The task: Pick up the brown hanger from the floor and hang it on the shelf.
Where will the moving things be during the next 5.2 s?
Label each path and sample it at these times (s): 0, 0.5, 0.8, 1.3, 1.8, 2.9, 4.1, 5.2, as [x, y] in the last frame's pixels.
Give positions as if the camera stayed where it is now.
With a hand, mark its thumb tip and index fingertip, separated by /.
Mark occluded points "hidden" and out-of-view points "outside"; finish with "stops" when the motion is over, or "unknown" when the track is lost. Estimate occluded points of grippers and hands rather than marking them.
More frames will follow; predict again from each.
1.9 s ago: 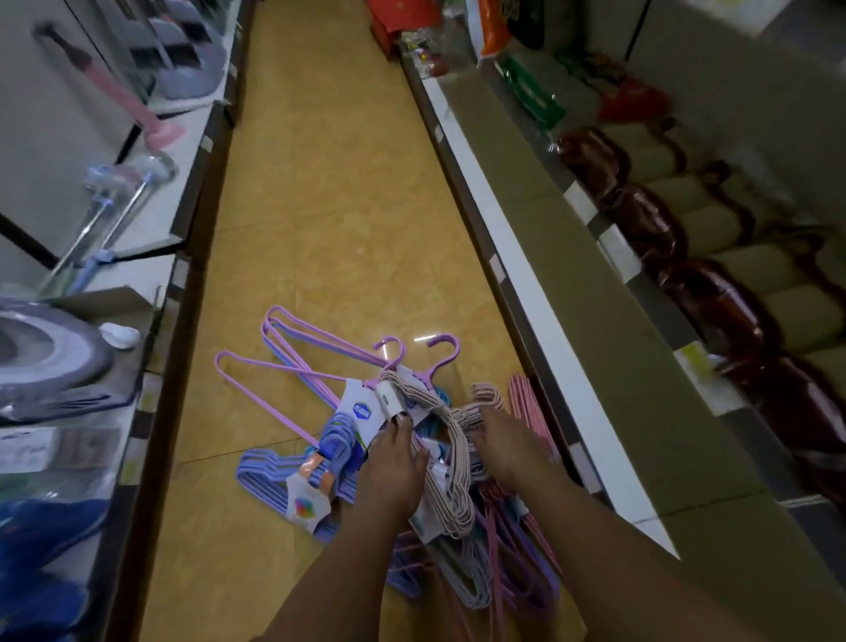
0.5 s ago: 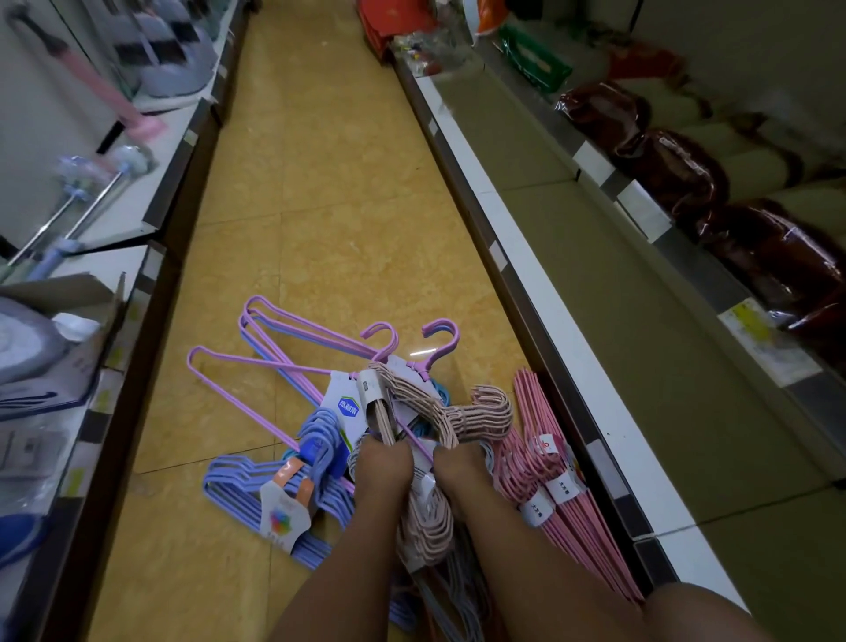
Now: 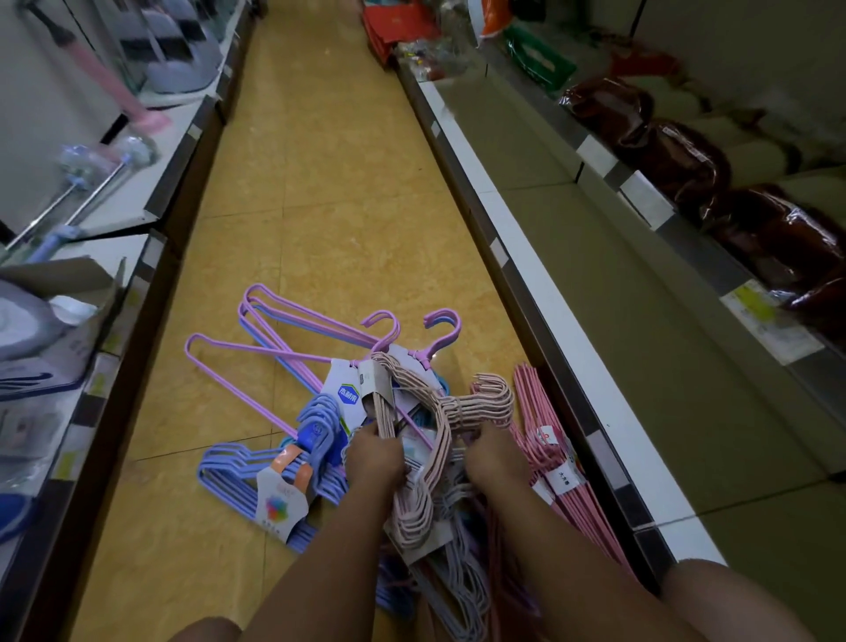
brown hanger bundle: [416, 443] [409, 430] [408, 434] [409, 402] [432, 373] [365, 151] hidden hidden
left hand: [391, 444]/[397, 436] [421, 420]/[405, 419] [422, 488]/[404, 460] [432, 431]/[426, 433] [460, 400]/[465, 401] [258, 122]/[294, 85] unknown
right hand: [469, 434]/[478, 433] [467, 478]/[463, 463] [474, 471]/[468, 459] [416, 386]/[441, 389] [431, 381]/[465, 359] [430, 113]/[415, 91] unknown

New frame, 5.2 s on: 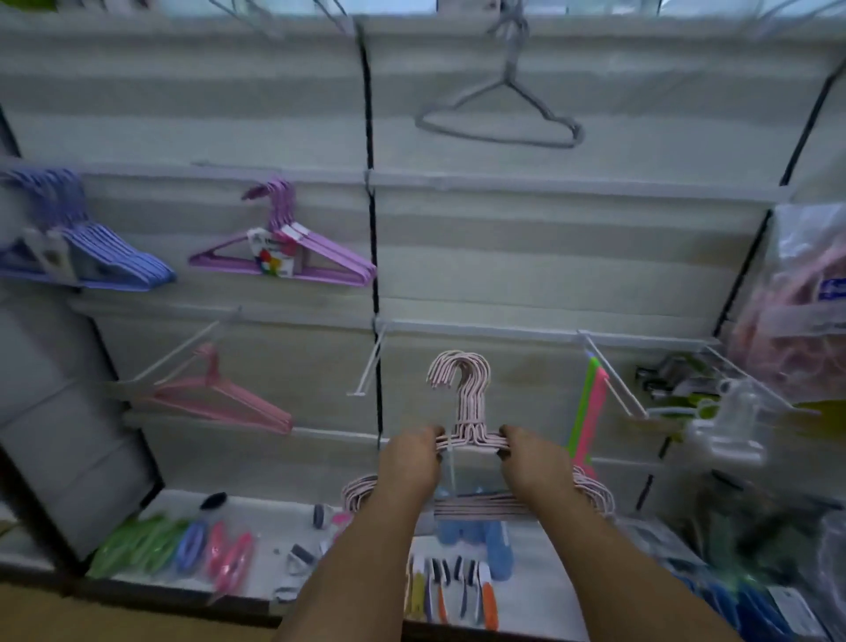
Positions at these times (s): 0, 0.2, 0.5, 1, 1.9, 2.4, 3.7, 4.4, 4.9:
brown hanger bundle: [472, 470] [456, 410] [422, 323] [293, 210] [255, 112] [252, 87] [237, 103] [243, 105] [256, 106]
left hand: [432, 448]/[441, 438] [412, 393]/[428, 383] [368, 310]/[384, 286] [227, 184]/[234, 159] [190, 82]/[201, 63] [198, 51]/outside [194, 35]/outside outside [208, 1]/outside
right hand: [504, 448]/[502, 431] [486, 385]/[482, 375] [454, 300]/[450, 300] [325, 188]/[326, 188] [287, 101]/[290, 102] [285, 78]/[288, 79] [276, 95]/[269, 92] [193, 31]/[246, 43] [270, 33]/[253, 36]

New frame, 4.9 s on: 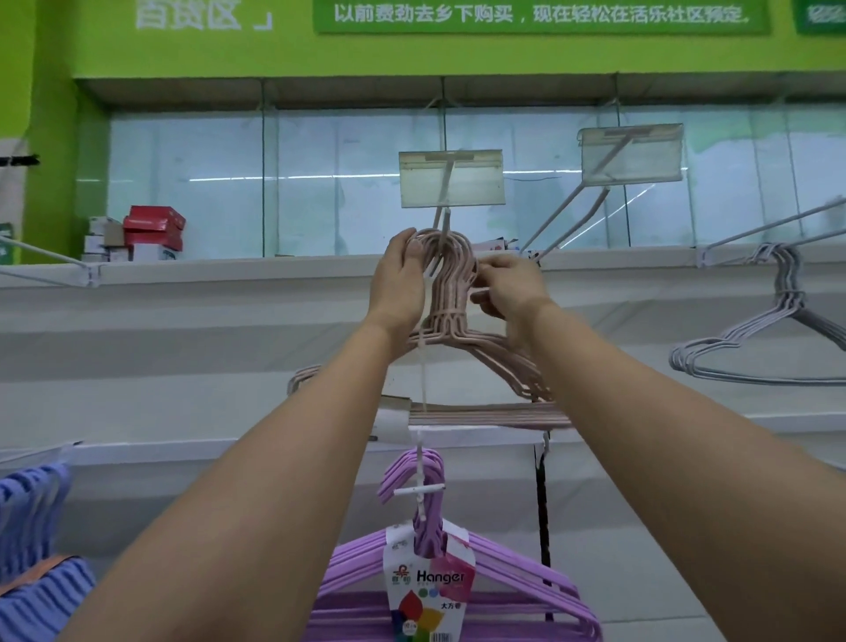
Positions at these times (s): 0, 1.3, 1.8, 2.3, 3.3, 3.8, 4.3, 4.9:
brown hanger bundle: [447, 360] [455, 341] [447, 339] [432, 364] [441, 397] [452, 344] [453, 344] [451, 361]
left hand: [414, 237]/[417, 230] [457, 225]/[444, 197] [443, 213]/[445, 189] [418, 230]/[425, 209] [448, 250]/[456, 229] [471, 170]/[463, 166] [456, 170]/[457, 169] [437, 219]/[432, 229]
right hand: [481, 270]/[467, 275] [501, 218]/[498, 229] [498, 205]/[498, 214] [470, 210]/[455, 224] [457, 223]/[444, 243] [466, 152]/[449, 174] [458, 160]/[441, 173] [452, 213]/[450, 235]

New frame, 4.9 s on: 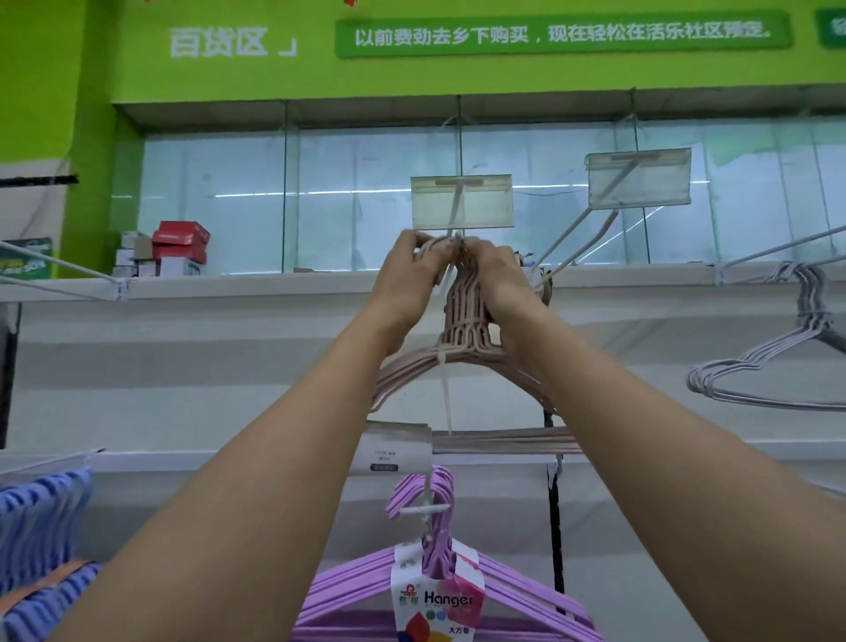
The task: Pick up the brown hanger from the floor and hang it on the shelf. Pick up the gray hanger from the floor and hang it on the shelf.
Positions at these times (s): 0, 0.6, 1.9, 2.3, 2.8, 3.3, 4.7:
left hand: [447, 239]/[443, 249] [445, 344]/[435, 324] [384, 452]/[373, 411] outside/[395, 621] outside unknown
right hand: [462, 233]/[461, 254] [464, 334]/[467, 330] [479, 435]/[495, 387] outside unknown

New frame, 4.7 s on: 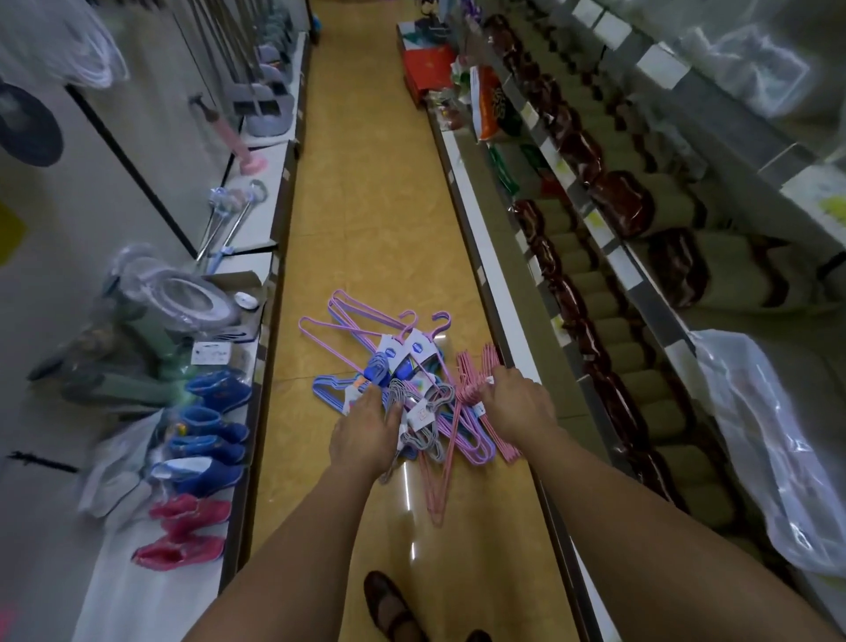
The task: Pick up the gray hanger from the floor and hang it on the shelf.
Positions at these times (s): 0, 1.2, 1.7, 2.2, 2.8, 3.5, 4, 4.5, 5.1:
gray hanger bundle with white label: [423, 416] [416, 416] [416, 415] [415, 412] [411, 395] [416, 420] [432, 432] [439, 430] [417, 405]
gray hanger bundle with white label: [399, 434] [399, 434] [399, 434] [412, 425] [396, 444] [396, 444] [395, 461] [395, 458] [389, 404]
left hand: [397, 398]/[383, 391] [405, 428]/[406, 418] [414, 435]/[419, 426] [404, 418]/[404, 396] [404, 388]/[403, 382] [402, 412]/[404, 399] [413, 469]/[408, 465] [418, 460]/[414, 459] [398, 379]/[391, 387]
right hand: [482, 375]/[493, 373] [433, 429]/[435, 427] [421, 427]/[428, 424] [426, 411]/[424, 400] [417, 390]/[420, 375] [422, 415]/[423, 409] [439, 428]/[442, 426] [445, 428]/[449, 424] [410, 400]/[417, 400]

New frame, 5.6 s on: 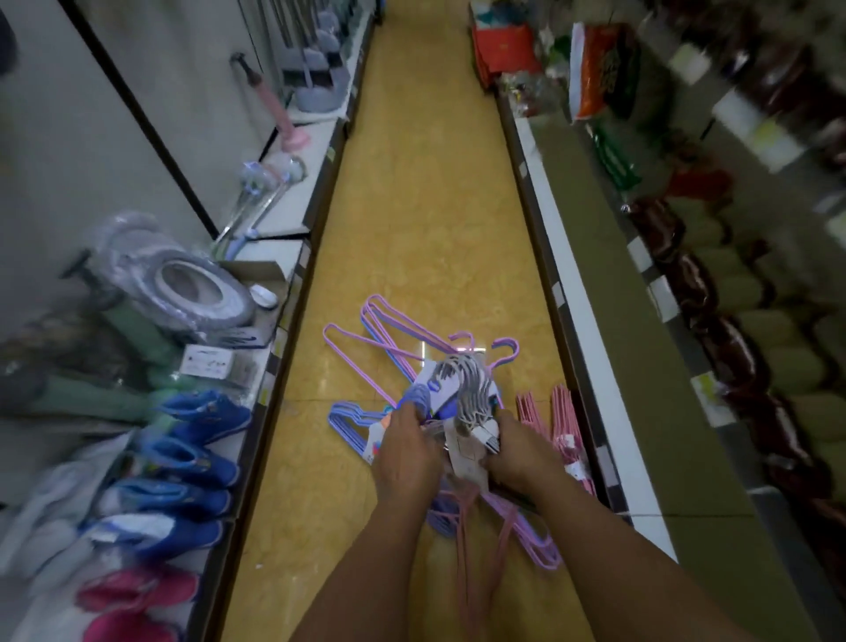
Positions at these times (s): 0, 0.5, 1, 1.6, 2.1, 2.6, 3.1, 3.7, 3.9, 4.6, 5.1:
gray hanger bundle with white label: [476, 437] [338, 392] [60, 410] hidden hidden hidden hidden hidden hidden hidden hidden
left hand: [424, 431]/[422, 418] [201, 361]/[227, 347] outside unknown
right hand: [476, 452]/[492, 419] [275, 316]/[314, 329] [93, 361]/[106, 338] unknown

